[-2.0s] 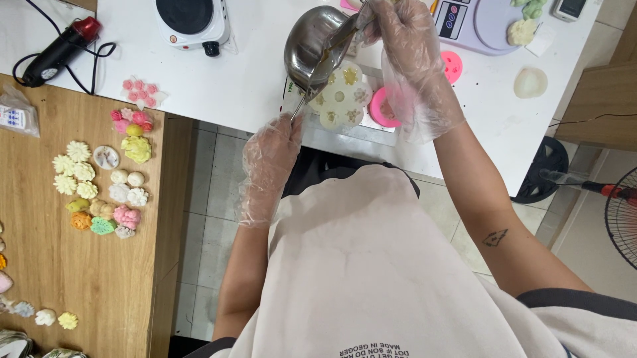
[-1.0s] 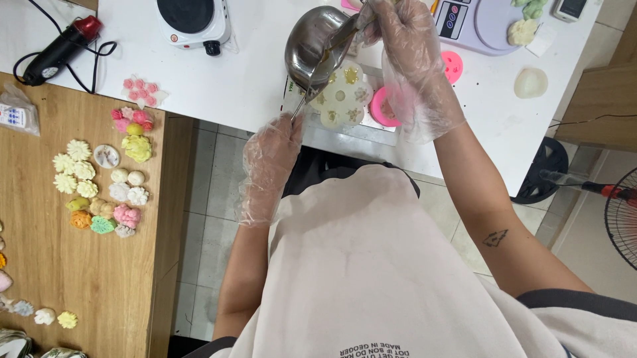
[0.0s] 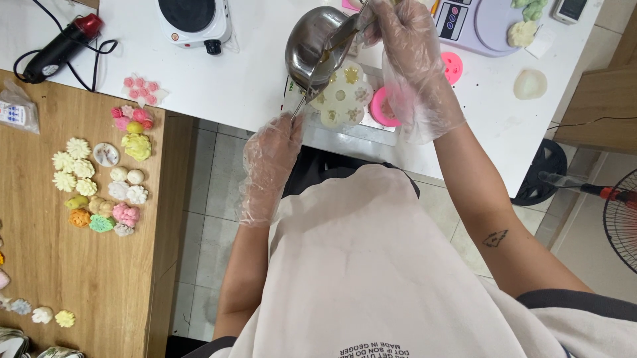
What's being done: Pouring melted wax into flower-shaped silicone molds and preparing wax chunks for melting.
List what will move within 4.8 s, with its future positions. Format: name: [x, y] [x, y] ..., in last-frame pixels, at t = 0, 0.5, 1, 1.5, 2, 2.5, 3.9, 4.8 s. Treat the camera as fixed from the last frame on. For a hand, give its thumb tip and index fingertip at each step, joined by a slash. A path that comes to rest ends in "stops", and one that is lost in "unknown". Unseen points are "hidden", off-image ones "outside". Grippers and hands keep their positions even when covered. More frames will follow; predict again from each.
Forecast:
steel melting pot with wire handle: [320, 48] [319, 48] [317, 48] [293, 45] [278, 45] [292, 44] [209, 53] [164, 10]
small gold spoon: [347, 36] [347, 37] [345, 39] [353, 29] [353, 21] [368, 23] [256, 67] [173, 50]
left hand: [301, 118]/[288, 127] [301, 118]/[289, 127] [301, 117]/[289, 126] [289, 112]/[281, 124] [280, 106]/[282, 128] [289, 126]/[285, 137] [239, 114]/[246, 141] [177, 77]/[190, 92]
right hand: outside/[364, 22] outside/[363, 20] outside/[362, 18] outside/[373, 3] outside/[384, 6] outside/[407, 11] [303, 63]/[282, 69] [195, 68]/[189, 61]

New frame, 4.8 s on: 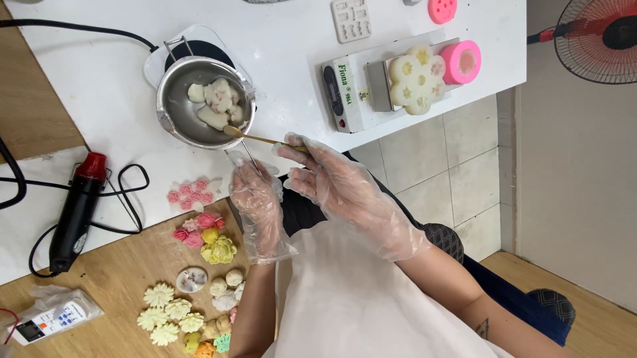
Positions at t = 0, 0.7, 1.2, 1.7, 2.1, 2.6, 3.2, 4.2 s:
steel melting pot with wire handle: [205, 102] [252, 92] [214, 90] [201, 100] [215, 97] [209, 73] stops
small gold spoon: [265, 140] [351, 98] [332, 113] [210, 121] [234, 117] [219, 94] stops
left hand: [244, 162]/[260, 168] [290, 165]/[294, 169] [258, 146]/[264, 148] [253, 161]/[253, 151] [254, 160]/[243, 152] [257, 160]/[272, 151] [244, 165]/[230, 165] [317, 211]/[300, 223]
right hand: [318, 145]/[292, 141] [402, 134]/[383, 122] [379, 137]/[359, 128] [232, 131]/[218, 130] [276, 163]/[271, 139] [333, 198]/[318, 195] [363, 200]/[346, 197] [480, 136]/[462, 144]

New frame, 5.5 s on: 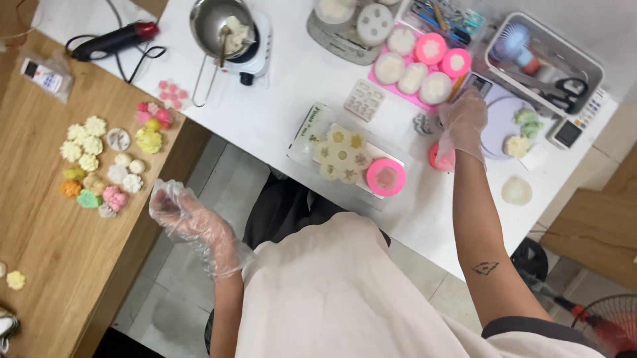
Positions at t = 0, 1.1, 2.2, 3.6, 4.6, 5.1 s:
steel melting pot with wire handle: [223, 27] [213, 45] [228, 49] stops
yellow sculpting tool with white tips: [459, 85] [465, 105] [377, 100] [381, 103] [382, 98] [367, 52]
left hand: [180, 193]/[164, 190] [208, 104]/[190, 88] [191, 132]/[136, 107] [195, 136]/[144, 111] [200, 138]/[150, 112] [198, 130]/[148, 107]
right hand: [446, 100]/[461, 96] [446, 124]/[454, 121] [360, 116]/[364, 106] [361, 119]/[367, 108] [362, 116]/[368, 106] [348, 58]/[352, 49]

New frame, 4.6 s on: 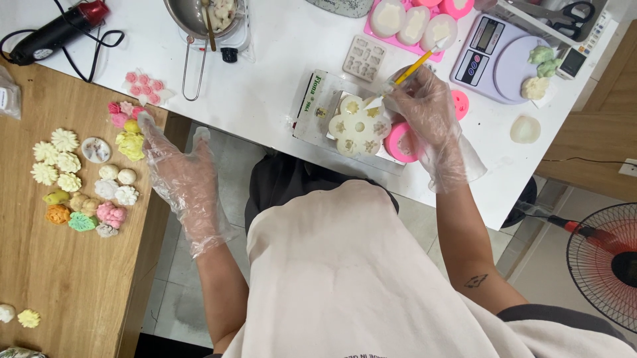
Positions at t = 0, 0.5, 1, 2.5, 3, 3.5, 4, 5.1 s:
yellow sculpting tool with white tips: [412, 69] [416, 23] [287, 26] [408, 86] [401, 71] [398, 82] stops
left hand: [203, 137]/[139, 117] [198, 128]/[134, 110] [188, 107]/[141, 87] [290, 151]/[286, 120] [313, 168]/[306, 143] [324, 166]/[319, 139] [323, 166]/[318, 136] [321, 165]/[312, 136]
right hand: [389, 91]/[393, 78] [392, 32]/[393, 18] [266, 31]/[271, 31] [394, 86]/[388, 93] [389, 82]/[383, 77] [386, 90]/[377, 84] [386, 94]/[379, 89] [385, 94]/[377, 89]

